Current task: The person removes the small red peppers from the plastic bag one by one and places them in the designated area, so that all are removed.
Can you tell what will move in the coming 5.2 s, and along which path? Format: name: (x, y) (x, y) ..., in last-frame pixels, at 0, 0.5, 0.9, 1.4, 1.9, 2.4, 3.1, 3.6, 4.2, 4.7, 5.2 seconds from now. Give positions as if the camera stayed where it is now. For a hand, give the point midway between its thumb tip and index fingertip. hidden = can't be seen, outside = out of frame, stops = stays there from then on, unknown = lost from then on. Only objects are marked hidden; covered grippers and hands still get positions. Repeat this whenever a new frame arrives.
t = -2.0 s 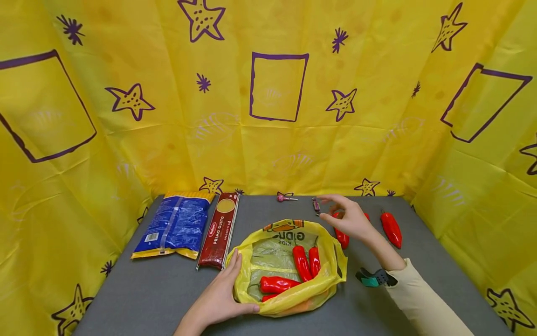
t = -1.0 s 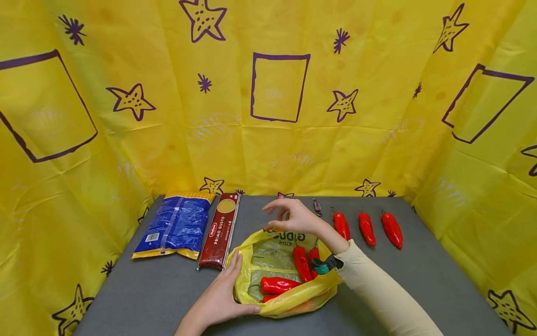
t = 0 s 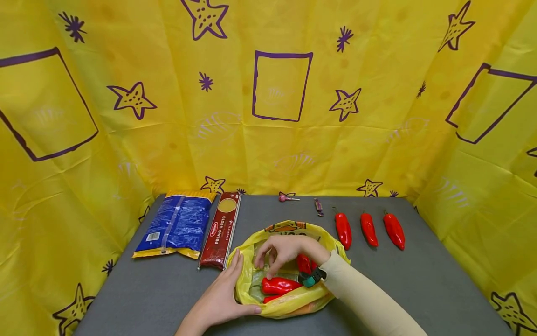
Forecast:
small red pepper: (279, 286) (279, 287) (278, 285) (278, 280) (279, 276) (280, 269) (277, 253) (287, 243) (328, 246) (359, 245) (393, 243)
right hand: (259, 276) (264, 286) (264, 289) (261, 284) (262, 278) (263, 269) (259, 248) (272, 233) (314, 233) (349, 231) (386, 230)

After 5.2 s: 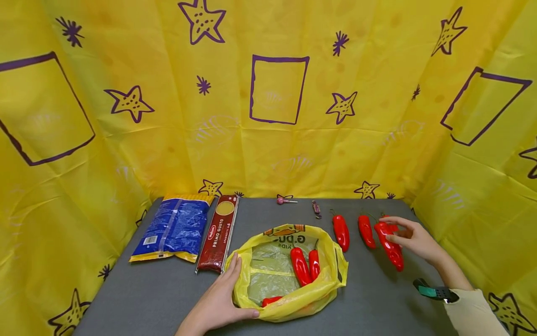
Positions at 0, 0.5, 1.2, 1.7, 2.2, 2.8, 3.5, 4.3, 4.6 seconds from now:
small red pepper: (389, 245) (418, 244) (418, 242) (417, 235) (414, 230) stops
right hand: (383, 231) (412, 230) (418, 231) (420, 226) (420, 224) (423, 220) (399, 211) (323, 213) (303, 216)

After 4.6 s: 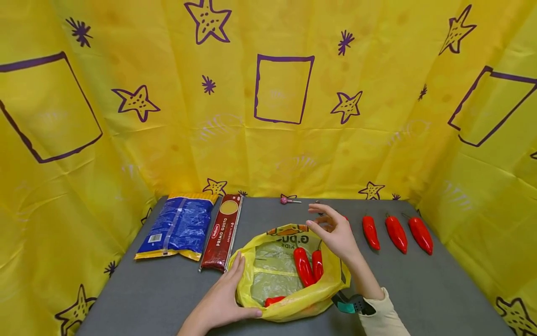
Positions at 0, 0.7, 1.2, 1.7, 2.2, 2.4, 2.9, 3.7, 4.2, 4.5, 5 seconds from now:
small red pepper: (275, 301) (275, 301) (275, 301) (275, 301) (275, 301) (275, 301) (275, 301) (283, 300) (287, 292) (291, 286) (293, 273)
right hand: (306, 216) (285, 233) (268, 237) (255, 252) (256, 273) (259, 280) (270, 300) (272, 307) (270, 297) (273, 290) (274, 271)

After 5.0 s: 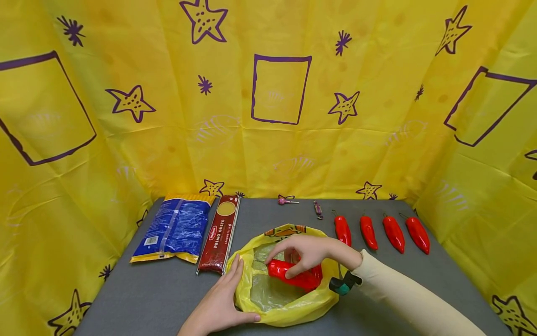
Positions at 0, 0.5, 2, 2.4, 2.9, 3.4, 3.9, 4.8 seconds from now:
small red pepper: (292, 275) (290, 260) (328, 260) (356, 260) (370, 272) (364, 275) stops
right hand: (272, 273) (272, 251) (325, 242) (354, 242) (367, 255) (360, 259) stops

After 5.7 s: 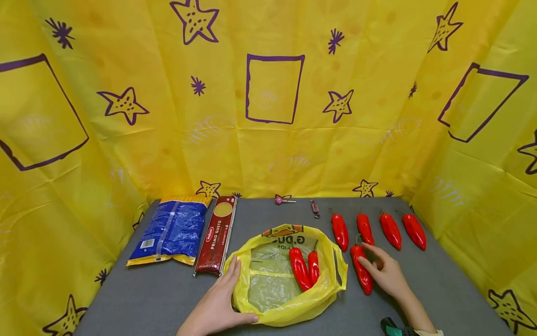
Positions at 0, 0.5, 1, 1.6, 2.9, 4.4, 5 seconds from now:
small red pepper: (299, 268) (299, 268) (299, 268) (299, 268) (299, 268) (289, 269) (285, 266)
right hand: (359, 254) (360, 245) (339, 225) (308, 207) (287, 248) (278, 262) (273, 255)

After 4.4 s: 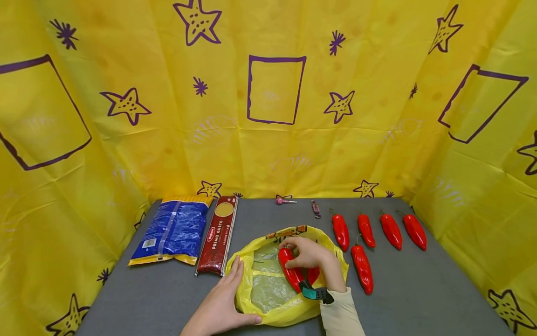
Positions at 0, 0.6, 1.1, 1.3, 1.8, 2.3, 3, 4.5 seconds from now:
small red pepper: (290, 269) (286, 266) (284, 259) (284, 255) (285, 242) (298, 248) (346, 253) (391, 271)
right hand: (280, 262) (274, 254) (271, 245) (272, 241) (276, 227) (288, 232) (339, 239) (386, 256)

